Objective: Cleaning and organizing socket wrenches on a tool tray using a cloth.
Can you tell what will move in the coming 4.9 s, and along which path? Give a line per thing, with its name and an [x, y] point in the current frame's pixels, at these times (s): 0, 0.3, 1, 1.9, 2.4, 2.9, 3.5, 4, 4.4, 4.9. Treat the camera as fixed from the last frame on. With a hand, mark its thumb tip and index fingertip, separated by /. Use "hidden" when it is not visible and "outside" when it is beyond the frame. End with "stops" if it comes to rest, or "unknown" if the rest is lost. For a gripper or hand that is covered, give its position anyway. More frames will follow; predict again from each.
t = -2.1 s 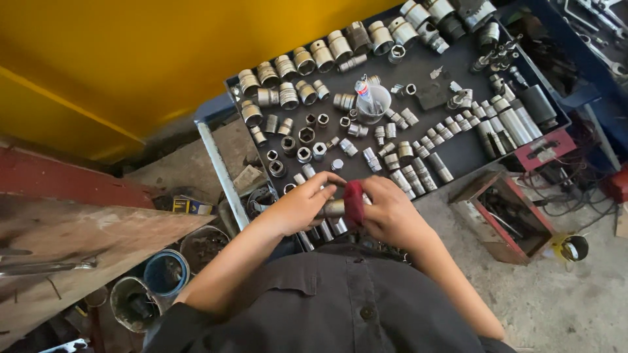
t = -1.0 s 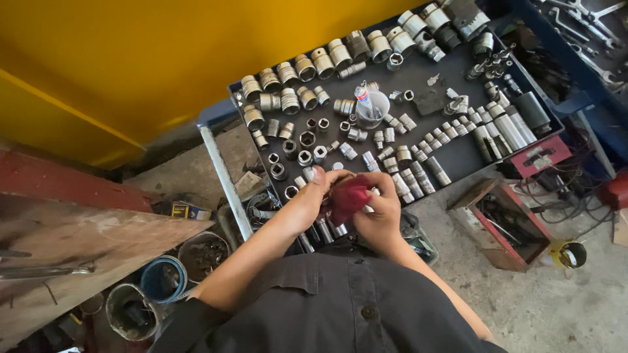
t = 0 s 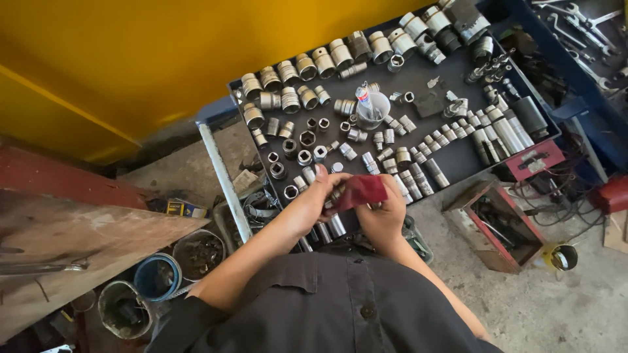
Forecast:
red cloth: [363, 191] [369, 190] [351, 198] [346, 210] [328, 226] [320, 224] [323, 224] [360, 220] [295, 259] [290, 293]
deep steel socket: [335, 195] [338, 196] hidden [317, 227] hidden hidden [295, 246] [282, 258] [279, 269] [269, 295]
left hand: [320, 165]/[356, 181] [320, 167]/[357, 184] [312, 169]/[352, 189] [296, 207]/[337, 201] [287, 217]/[334, 214] [275, 220]/[330, 216] [266, 224]/[320, 218] [272, 244]/[292, 247] [276, 255]/[282, 255] [270, 298]/[265, 288]
right hand: [358, 198]/[359, 185] [357, 196]/[363, 184] [339, 207]/[353, 190] [330, 216]/[344, 199] [308, 239]/[332, 219] [305, 235]/[321, 220] [309, 231]/[323, 216] [378, 224]/[352, 219] [294, 279]/[300, 260] [296, 302]/[291, 305]

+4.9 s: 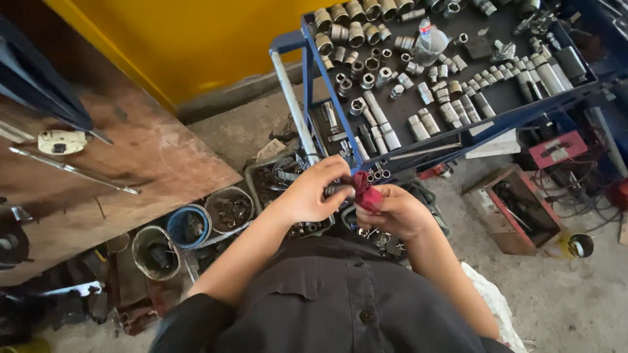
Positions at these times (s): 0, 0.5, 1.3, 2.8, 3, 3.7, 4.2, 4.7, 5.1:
red cloth: [366, 192] [366, 188] [402, 136] [470, 95] [515, 96] [524, 120] [523, 128] [512, 140] [502, 146]
deep steel socket: [346, 191] [355, 189] [396, 110] [425, 82] [443, 105] [444, 119] [448, 114] stops
left hand: [348, 194]/[346, 183] [357, 186]/[357, 179] [390, 110]/[396, 100] [429, 94]/[426, 75] [435, 112]/[447, 99] [436, 127]/[451, 118] [453, 109]/[465, 93] [450, 112]/[450, 96] [452, 112]/[445, 99]
right hand: [372, 199]/[365, 204] [369, 200]/[366, 185] [400, 142]/[393, 138] [466, 102]/[464, 96] [513, 103]/[514, 98] [522, 127]/[522, 122] [522, 135]/[522, 129] [513, 146]/[512, 141] [503, 153]/[501, 146]

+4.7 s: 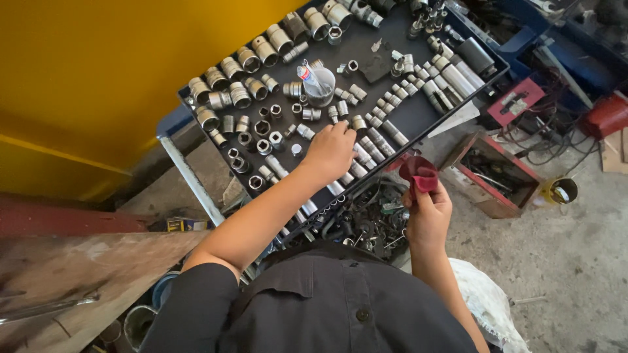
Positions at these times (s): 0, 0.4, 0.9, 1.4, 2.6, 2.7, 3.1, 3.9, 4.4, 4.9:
red cloth: [419, 175] [412, 181] [397, 176] [326, 196] [281, 229] [281, 233] [266, 231] [289, 238] [295, 240] [310, 224]
deep steel socket: [365, 157] [365, 157] [359, 154] [306, 211] [248, 246] [246, 248] [247, 243] [249, 264] [267, 257] [278, 236]
left hand: [356, 156]/[349, 140] [360, 151]/[350, 139] [360, 160]/[360, 149] [300, 199]/[308, 171] [246, 258]/[237, 239] [240, 259]/[232, 243] [237, 251]/[234, 240] [250, 275]/[236, 261] [262, 268]/[252, 256] [277, 246]/[268, 232]
right hand: [421, 182]/[420, 174] [414, 190]/[412, 180] [397, 186]/[395, 176] [333, 210]/[326, 189] [278, 245]/[273, 242] [276, 246]/[279, 243] [269, 243]/[272, 257] [279, 240]/[278, 244] [277, 244]/[277, 229] [295, 221]/[293, 216]

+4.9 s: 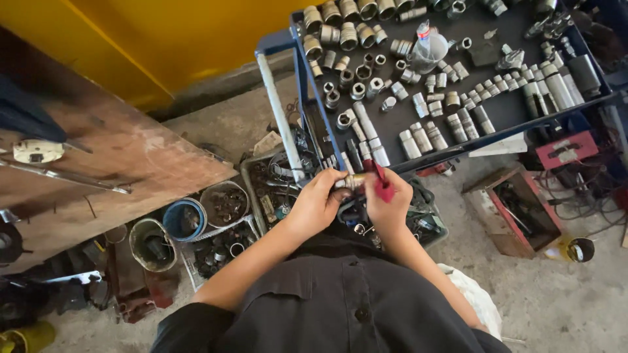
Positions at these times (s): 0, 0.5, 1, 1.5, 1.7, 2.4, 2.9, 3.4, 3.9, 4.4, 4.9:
red cloth: [381, 183] [399, 162] [389, 148] [413, 131] [403, 130] [388, 128] [402, 135] [393, 135] [417, 138] [424, 151] [459, 142]
deep steel socket: [352, 181] [372, 151] [367, 133] [366, 119] [379, 132] [384, 138] [377, 136] [385, 141] [382, 138] [394, 146] [411, 133]
left hand: [345, 192]/[344, 174] [363, 165]/[362, 146] [352, 137]/[355, 125] [366, 133]/[371, 120] [372, 142]/[377, 133] [388, 150]/[375, 141] [371, 124]/[382, 149] [389, 145]/[385, 151] [375, 125]/[378, 150] [388, 130]/[397, 164] [412, 146]/[405, 140]
right hand: [368, 175]/[366, 171] [390, 146]/[381, 156] [377, 156]/[375, 157] [405, 149]/[406, 140] [392, 159]/[394, 136] [393, 119]/[389, 122] [405, 144]/[402, 122] [393, 126]/[394, 129] [420, 137]/[417, 126] [413, 153]/[415, 141] [457, 138]/[461, 130]

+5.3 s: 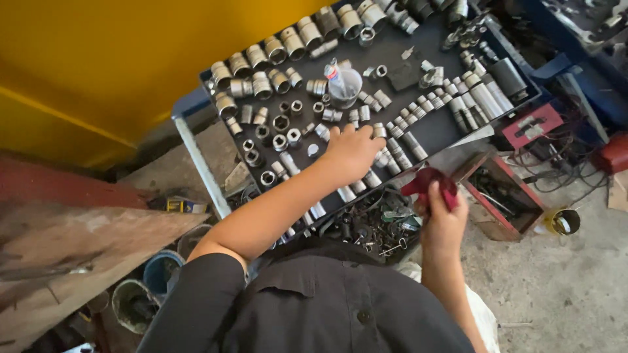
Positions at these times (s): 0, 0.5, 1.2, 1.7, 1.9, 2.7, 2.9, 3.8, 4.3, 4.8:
red cloth: [431, 187] [426, 195] [431, 193] [428, 193] [429, 190] [347, 214] [318, 230] [258, 263] [254, 270] [245, 260]
deep steel socket: [379, 157] [394, 165] [375, 160] stops
deep steel socket: [391, 163] [391, 163] [391, 163] [391, 163] [402, 164] [310, 218] [288, 236] [223, 273] [200, 299] [220, 274]
left hand: [369, 155]/[379, 149] [379, 161]/[388, 160] [386, 156]/[383, 142] [394, 167]/[390, 145] [403, 169]/[402, 155] [309, 209]/[322, 196] [289, 229]/[297, 213] [219, 282]/[210, 263] [195, 311]/[190, 290] [215, 278]/[206, 258]
right hand: [436, 182]/[434, 181] [430, 193]/[427, 193] [434, 191]/[432, 187] [434, 190]/[431, 192] [435, 188]/[431, 190] [340, 220]/[338, 197] [306, 239]/[302, 224] [242, 273]/[240, 259] [251, 282]/[245, 278] [236, 264]/[236, 266]

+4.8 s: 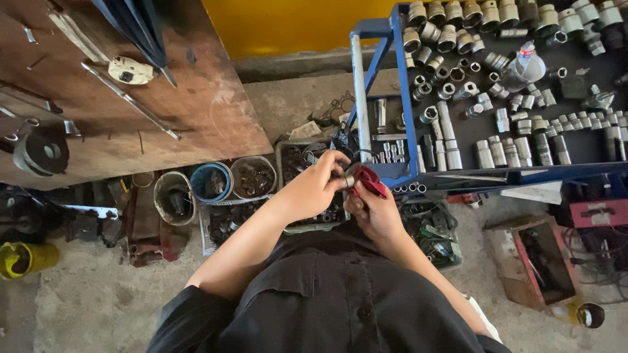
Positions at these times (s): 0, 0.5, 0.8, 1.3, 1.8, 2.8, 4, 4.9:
red cloth: [369, 181] [386, 179] [377, 187] [354, 199] [351, 194] [350, 201] [356, 194] [373, 198]
deep steel socket: [346, 180] [331, 168] [329, 161] [336, 170] [334, 170] [338, 179] [330, 165] [343, 181]
left hand: [345, 181]/[344, 160] [324, 161]/[337, 139] [319, 156]/[327, 144] [337, 177]/[341, 159] [335, 177]/[341, 159] [334, 176]/[348, 160] [322, 157]/[333, 133] [334, 174]/[329, 165]
right hand: [360, 181]/[355, 184] [400, 181]/[383, 185] [381, 193]/[366, 176] [350, 210]/[348, 184] [348, 205]/[348, 176] [352, 212]/[343, 178] [351, 205]/[345, 186] [364, 196]/[374, 182]

